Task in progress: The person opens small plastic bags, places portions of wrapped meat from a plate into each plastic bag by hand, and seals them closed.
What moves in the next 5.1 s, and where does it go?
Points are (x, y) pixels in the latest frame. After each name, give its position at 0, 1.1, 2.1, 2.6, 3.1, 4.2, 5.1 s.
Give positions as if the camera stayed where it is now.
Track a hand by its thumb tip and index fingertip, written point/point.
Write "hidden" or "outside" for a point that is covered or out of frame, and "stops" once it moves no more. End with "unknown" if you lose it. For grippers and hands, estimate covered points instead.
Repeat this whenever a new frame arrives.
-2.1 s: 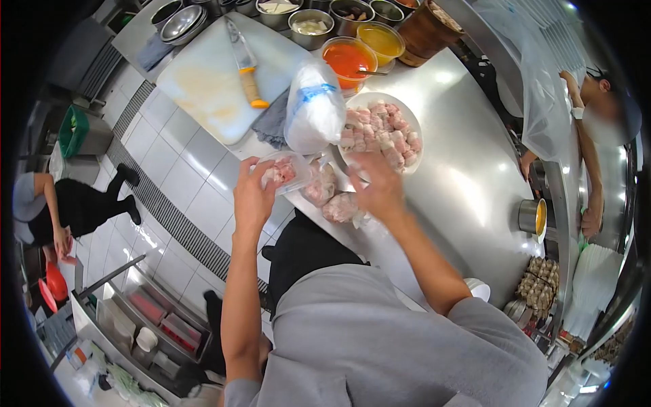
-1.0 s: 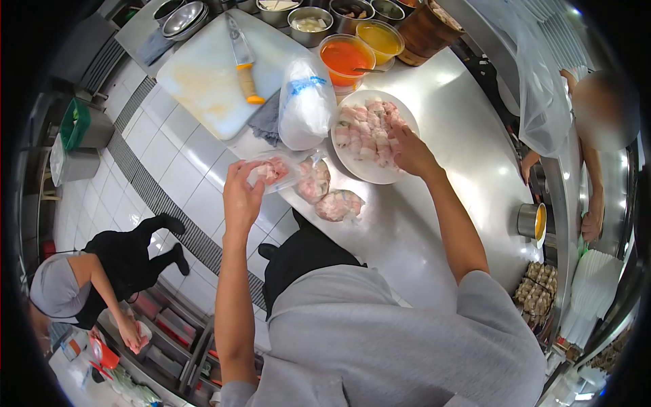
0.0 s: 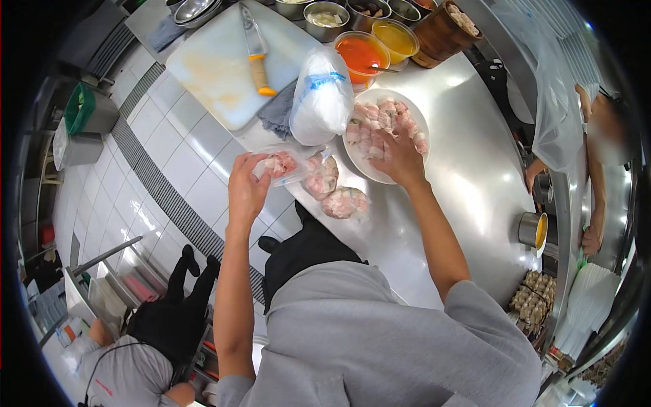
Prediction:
small plastic bag of wrapped meat: (280, 164) (279, 165) (262, 169) (262, 157) (270, 160) (260, 167) (161, 282)
left hand: (269, 172)/(265, 155) (269, 170)/(265, 155) (275, 183)/(263, 151) (267, 171)/(253, 146) (268, 172)/(255, 148) (240, 173)/(243, 149) (186, 289)/(169, 285)
right hand: (376, 159)/(381, 132) (385, 155)/(379, 140) (271, 175)/(258, 158) (261, 164)/(267, 155) (277, 168)/(279, 159) (280, 182)/(270, 172) (177, 279)/(157, 249)

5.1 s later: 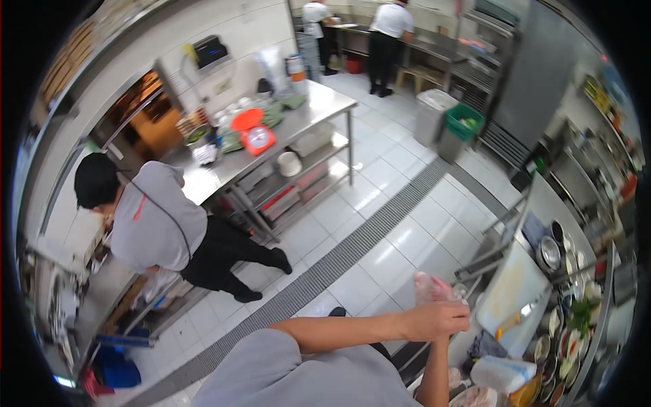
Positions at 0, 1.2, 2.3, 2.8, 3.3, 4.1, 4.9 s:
small plastic bag of wrapped meat: (434, 291) (424, 309) (411, 325) (456, 333) (456, 354) (470, 335) (503, 303)
left hand: (456, 331)/(467, 324) (426, 300)/(446, 282) (424, 310)/(425, 285) (449, 342)/(471, 313) (475, 351)/(489, 347) (489, 317)/(494, 327) (512, 302)/(514, 306)
right hand: (422, 297)/(439, 278) (431, 255)/(430, 280) (423, 325)/(424, 314) (451, 352)/(457, 345) (469, 351)/(480, 348) (486, 334)/(489, 332) (510, 310)/(514, 309)

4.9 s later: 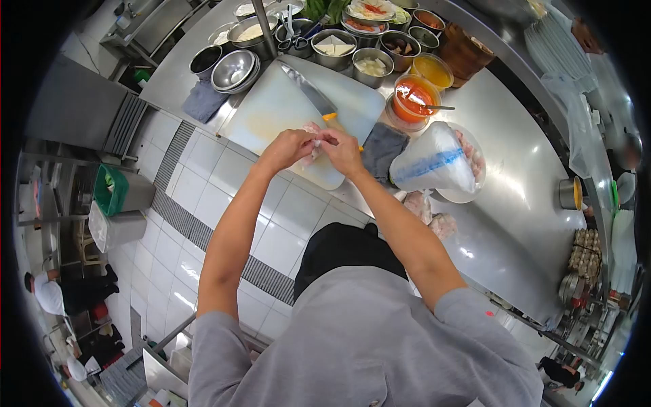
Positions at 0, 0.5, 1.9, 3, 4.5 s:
small plastic bag of wrapped meat: (309, 151) (303, 152) (298, 119) stops
small plastic bag of wrapped meat: (417, 207) (417, 207) (367, 226) (286, 135) (286, 135)
small plastic bag of wrapped meat: (442, 225) (442, 225) (404, 238) (312, 146) (312, 146)
white plate of wrapped meat: (460, 165) (460, 165) (460, 165) (458, 163) (460, 189)
blue-striped pack of plastic bags: (435, 161) (435, 161) (435, 161) (435, 161) (463, 131)
left hand: (311, 146)/(315, 138) (312, 132)/(312, 127) (371, 213)/(378, 207) (393, 208)/(369, 164) (446, 168)/(424, 129)
right hand: (321, 144)/(319, 136) (311, 134)/(314, 129) (414, 234)/(412, 227) (465, 195)/(462, 199) (488, 119)/(489, 120)

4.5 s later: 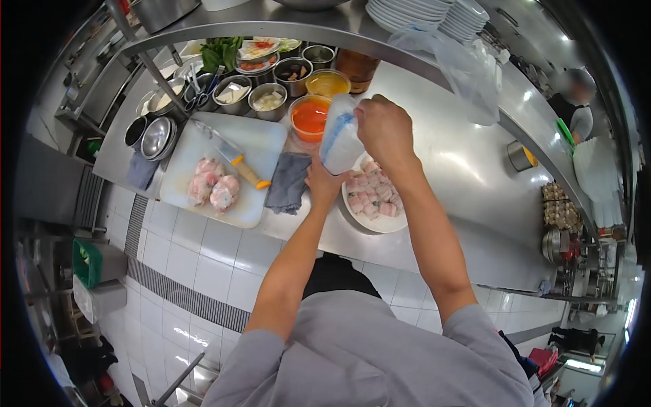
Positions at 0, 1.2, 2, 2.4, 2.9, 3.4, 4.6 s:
small clear plastic bag: hidden (454, 167) (299, 223) (307, 242) (315, 247) (319, 245) (314, 251)
left hand: (353, 176)/(320, 146) (338, 176)/(306, 153) (296, 223)/(296, 239) (288, 238)/(282, 240) (303, 243)/(293, 241) (304, 250)/(311, 229) (302, 252)/(306, 236)
right hand: (358, 112)/(363, 113) (519, 171)/(519, 159) (312, 254)/(316, 231) (318, 244)/(319, 236) (326, 255)/(321, 234) (347, 233)/(350, 224) (369, 218)/(370, 209)

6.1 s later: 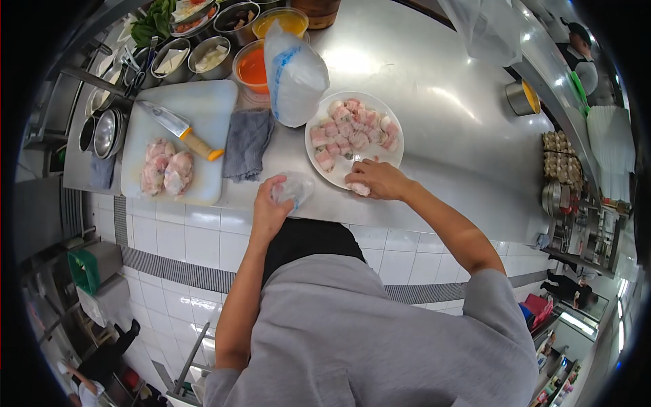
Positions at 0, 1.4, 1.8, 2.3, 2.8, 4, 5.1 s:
small clear plastic bag: (292, 190) (274, 196) (278, 189) (283, 183) stops
handful of wrapped meat pieces: (359, 187) (276, 199) hidden hidden hidden hidden hidden
handful of wrapped meat pieces: (390, 132) (390, 132) (390, 132) (390, 132) (381, 134) (300, 172) hidden
left hand: (291, 202)/(283, 179) (274, 198)/(272, 177) (274, 201)/(269, 174) (278, 201)/(276, 172) (277, 201)/(276, 171) (282, 199)/(273, 166) (280, 199)/(269, 169)
right hand: (360, 193)/(350, 182) (281, 205)/(267, 187) (282, 200)/(279, 194) (286, 197)/(285, 193) (380, 142)/(379, 124) (290, 182)/(285, 165) (314, 169)/(319, 151)

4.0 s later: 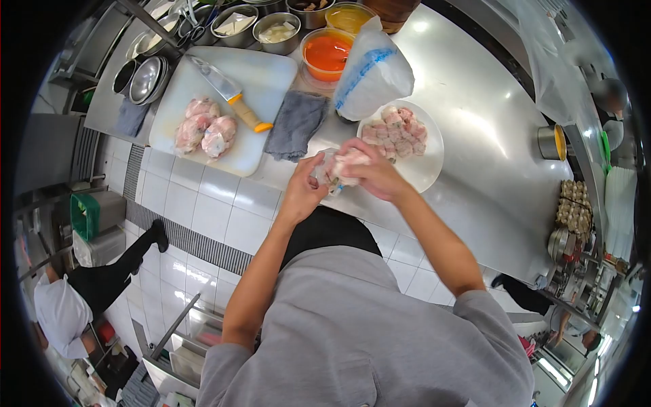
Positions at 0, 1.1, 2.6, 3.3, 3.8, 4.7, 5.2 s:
small clear plastic bag: (329, 171) (331, 176) (336, 165) (342, 166) (372, 167) (322, 174) (326, 163)
handful of wrapped meat pieces: hidden (372, 157) (338, 169) hidden hidden hidden hidden
left hand: (325, 186)/(323, 152) (324, 186)/(320, 154) (329, 185)/(331, 151) (323, 178)/(332, 152) (358, 173)/(358, 160) (346, 191)/(346, 166) (329, 187)/(336, 170)
right hand: (345, 172)/(341, 154) (361, 165)/(369, 149) (342, 178)/(345, 175) (364, 182)/(363, 175) (361, 177)/(370, 145) (302, 178)/(297, 164) (305, 118)/(316, 149)

